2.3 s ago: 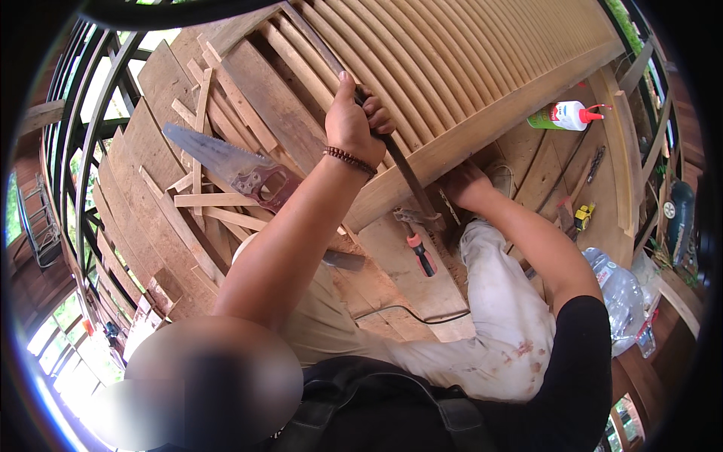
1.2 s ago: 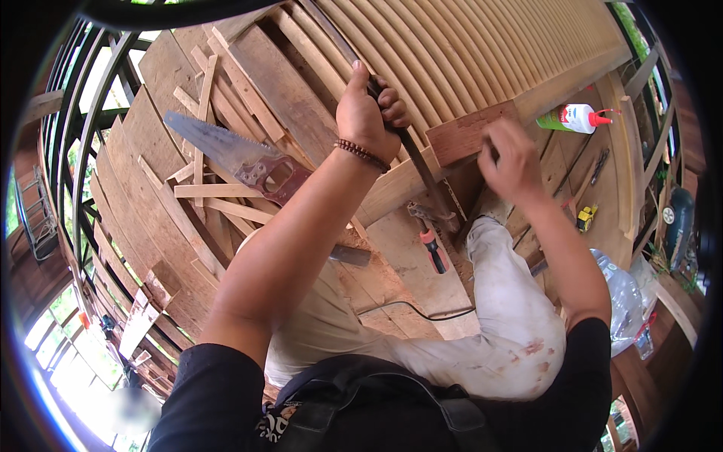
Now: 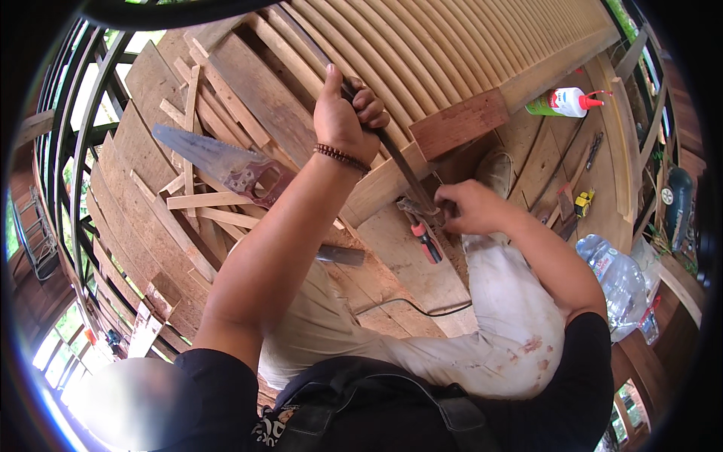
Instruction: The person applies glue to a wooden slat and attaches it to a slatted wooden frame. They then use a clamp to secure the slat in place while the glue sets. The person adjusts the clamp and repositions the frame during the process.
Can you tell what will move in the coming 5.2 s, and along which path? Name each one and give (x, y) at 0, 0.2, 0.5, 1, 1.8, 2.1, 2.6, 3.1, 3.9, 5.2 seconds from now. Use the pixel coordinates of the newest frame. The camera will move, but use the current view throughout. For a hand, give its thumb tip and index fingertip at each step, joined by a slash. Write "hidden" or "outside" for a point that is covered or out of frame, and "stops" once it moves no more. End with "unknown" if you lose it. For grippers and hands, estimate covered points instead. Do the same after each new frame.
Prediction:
long metal bar clamp with red and black handle: (376, 128) (374, 127) (378, 128) (378, 129) (381, 129) (382, 129) (385, 130) (388, 131) (401, 100) (380, 95)
reddish-brown wood block: (459, 124) (456, 124) (459, 125) (458, 124) (427, 191) (429, 189) (427, 193) (425, 196) (420, 184) (418, 179)
right hand: (448, 218)/(443, 199) (469, 159)/(460, 133) (427, 236)/(414, 203) (459, 160)/(444, 135) (451, 194)/(430, 187) (451, 192)/(432, 188) (450, 196)/(434, 191) (447, 198)/(427, 191) (449, 188)/(427, 181) (448, 173)/(422, 174)

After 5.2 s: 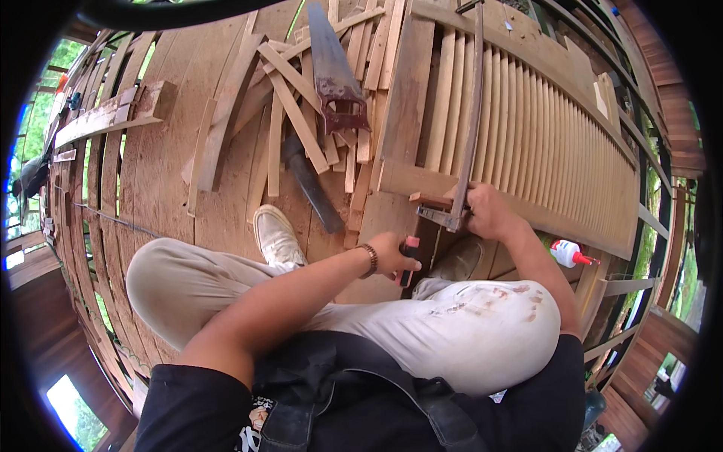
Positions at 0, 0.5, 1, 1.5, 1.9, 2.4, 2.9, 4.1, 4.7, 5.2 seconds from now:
left hand: (420, 266)/(409, 254) (419, 265)/(408, 257) (421, 263)/(407, 257) (420, 257)/(407, 251) (421, 253)/(411, 251) (409, 255)/(404, 245) (416, 252)/(407, 244) (408, 248)/(401, 247) (411, 182)/(405, 206) (414, 193)/(403, 211)
right hand: (465, 216)/(449, 201) (466, 209)/(449, 197) (465, 210)/(453, 197) (462, 207)/(450, 196) (461, 208)/(449, 197) (460, 209)/(447, 198) (460, 208)/(447, 197) (452, 213)/(444, 202) (449, 213)/(444, 201) (444, 214)/(441, 203)

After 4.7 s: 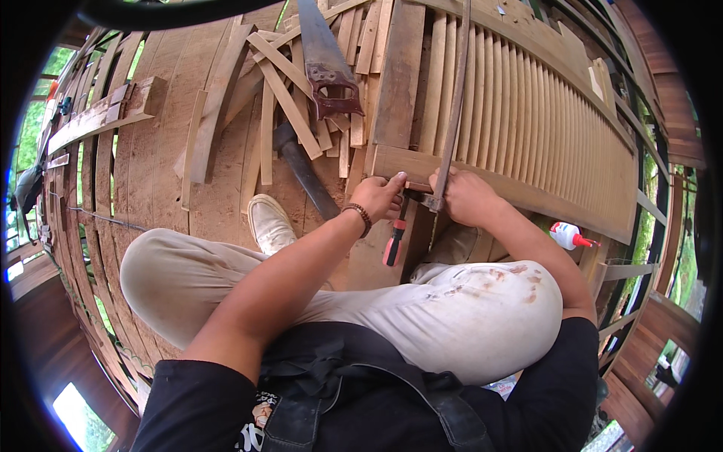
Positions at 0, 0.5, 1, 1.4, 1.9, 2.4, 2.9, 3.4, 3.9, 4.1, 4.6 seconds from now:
long metal bar clamp with red and black handle: (454, 118) (455, 122) (452, 118) (460, 117) (468, 115) (465, 102) (466, 104) (461, 101) (470, 104) (473, 92) (464, 86)
reddish-brown wood block: (425, 188) (426, 190) (424, 187) (424, 187) (426, 186) (426, 189) (427, 192) (426, 196) (441, 209) (441, 217) (448, 218)
left hand: (406, 169)/(401, 194) (410, 180)/(399, 199) (407, 204)/(391, 210) (411, 229)/(402, 217) (408, 225)/(400, 214) (408, 231)/(399, 215) (417, 213)/(396, 206) (409, 180)/(403, 206) (403, 192)/(398, 214) (400, 201)/(395, 221) (398, 200)/(395, 225)
right hand: (446, 200)/(441, 187) (441, 201)/(438, 189) (439, 196)/(434, 172) (435, 196)/(429, 161) (435, 194)/(430, 156) (456, 161)/(446, 149) (448, 127)/(449, 129) (443, 126)/(444, 128) (463, 15)/(465, 25) (470, 0)/(469, 7) outside

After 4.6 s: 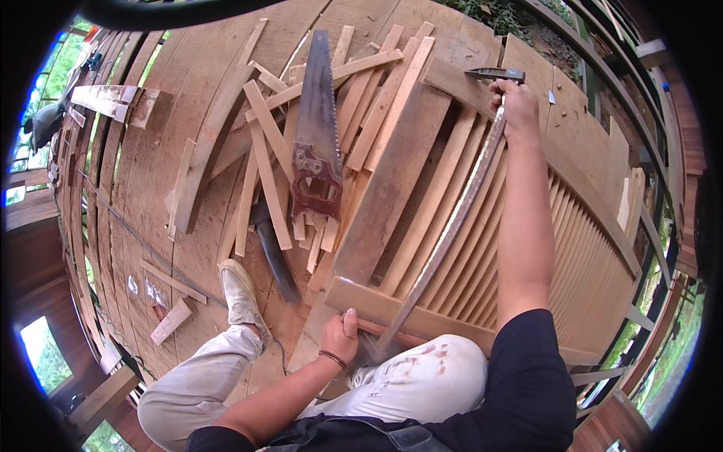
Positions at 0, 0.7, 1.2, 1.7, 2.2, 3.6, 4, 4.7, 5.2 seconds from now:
long metal bar clamp with red and black handle: (459, 215) (452, 241) (442, 244) (457, 237) (450, 247) (424, 250) (419, 238) (408, 250) (401, 249)
reddish-brown wood block: (398, 337) (383, 328) (383, 320) (391, 307) (386, 309) (382, 318) (397, 324) (398, 322) (406, 323)
left hand: (352, 311)/(348, 325) (362, 337)/(356, 315) (364, 328)/(358, 316) (368, 312)/(365, 315) (365, 321)/(358, 306) (360, 327)/(362, 317) (380, 340)/(365, 319) (373, 334)/(362, 318) (376, 322)/(361, 306)
right hand: (495, 77)/(491, 80) (506, 61)/(504, 63) (492, 77)/(484, 80) (461, 262)/(474, 243) (441, 255)/(456, 239) (421, 240)/(437, 229) (416, 241)/(434, 227) (412, 321)/(409, 319) (341, 333)/(357, 328)

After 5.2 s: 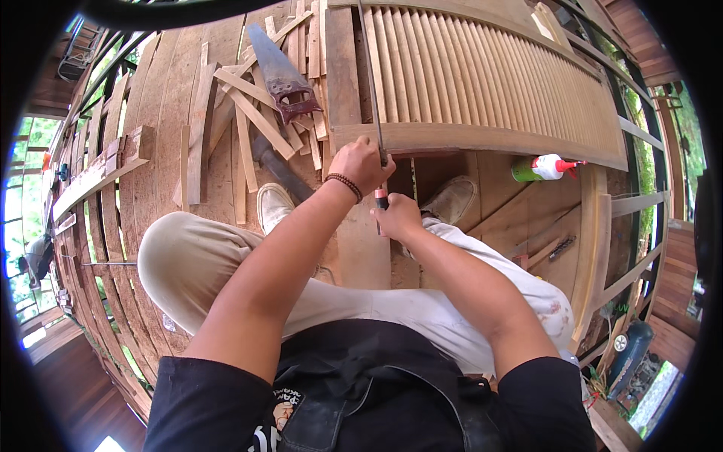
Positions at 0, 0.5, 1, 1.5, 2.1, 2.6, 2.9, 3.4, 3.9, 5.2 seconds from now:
long metal bar clamp with red and black handle: (373, 93) (370, 91) (371, 89) (360, 90) (362, 83) (358, 85) (361, 85) (361, 88) (384, 82) (384, 82)
left hand: (389, 159)/(371, 158) (388, 158)/(370, 157) (384, 158)/(366, 158) (379, 156)/(363, 157) (379, 156)/(365, 156) (377, 159)/(362, 157) (379, 158)/(364, 157) (383, 168)/(365, 149) (327, 79)/(313, 94) (368, 84)/(326, 79)
right hand: (373, 213)/(385, 207) (369, 204)/(373, 209) (359, 196)/(368, 203) (362, 196)/(372, 202) (358, 191)/(366, 196) (357, 186)/(363, 197) (355, 188)/(362, 197) (363, 190)/(375, 188) (416, 66)/(419, 68) (365, 77)/(367, 59)

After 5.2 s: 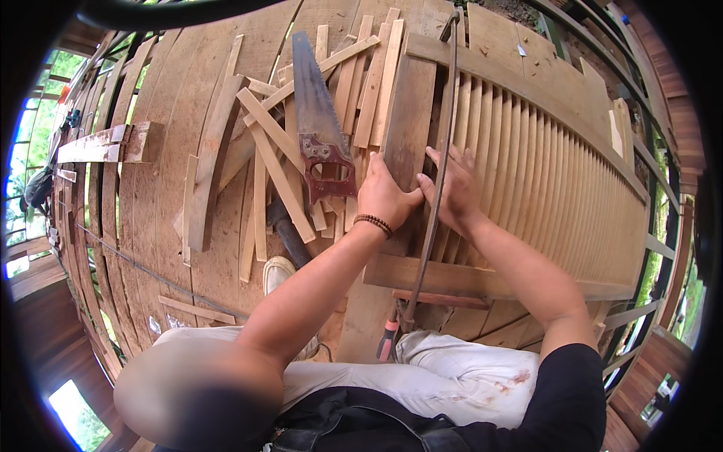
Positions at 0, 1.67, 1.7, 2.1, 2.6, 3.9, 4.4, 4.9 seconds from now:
left hand: (423, 185)/(375, 152) (420, 179)/(386, 151) (416, 175)/(386, 149) (403, 159)/(391, 142) (403, 158)/(392, 141) (398, 159)/(391, 144) (399, 155)/(389, 142) (398, 149)/(390, 136)
right hand: (423, 177)/(433, 150) (427, 177)/(438, 152) (427, 175)/(438, 151) (429, 169)/(439, 147) (429, 167)/(439, 145) (428, 170)/(436, 145) (440, 170)/(450, 139) (531, 238)/(544, 216)

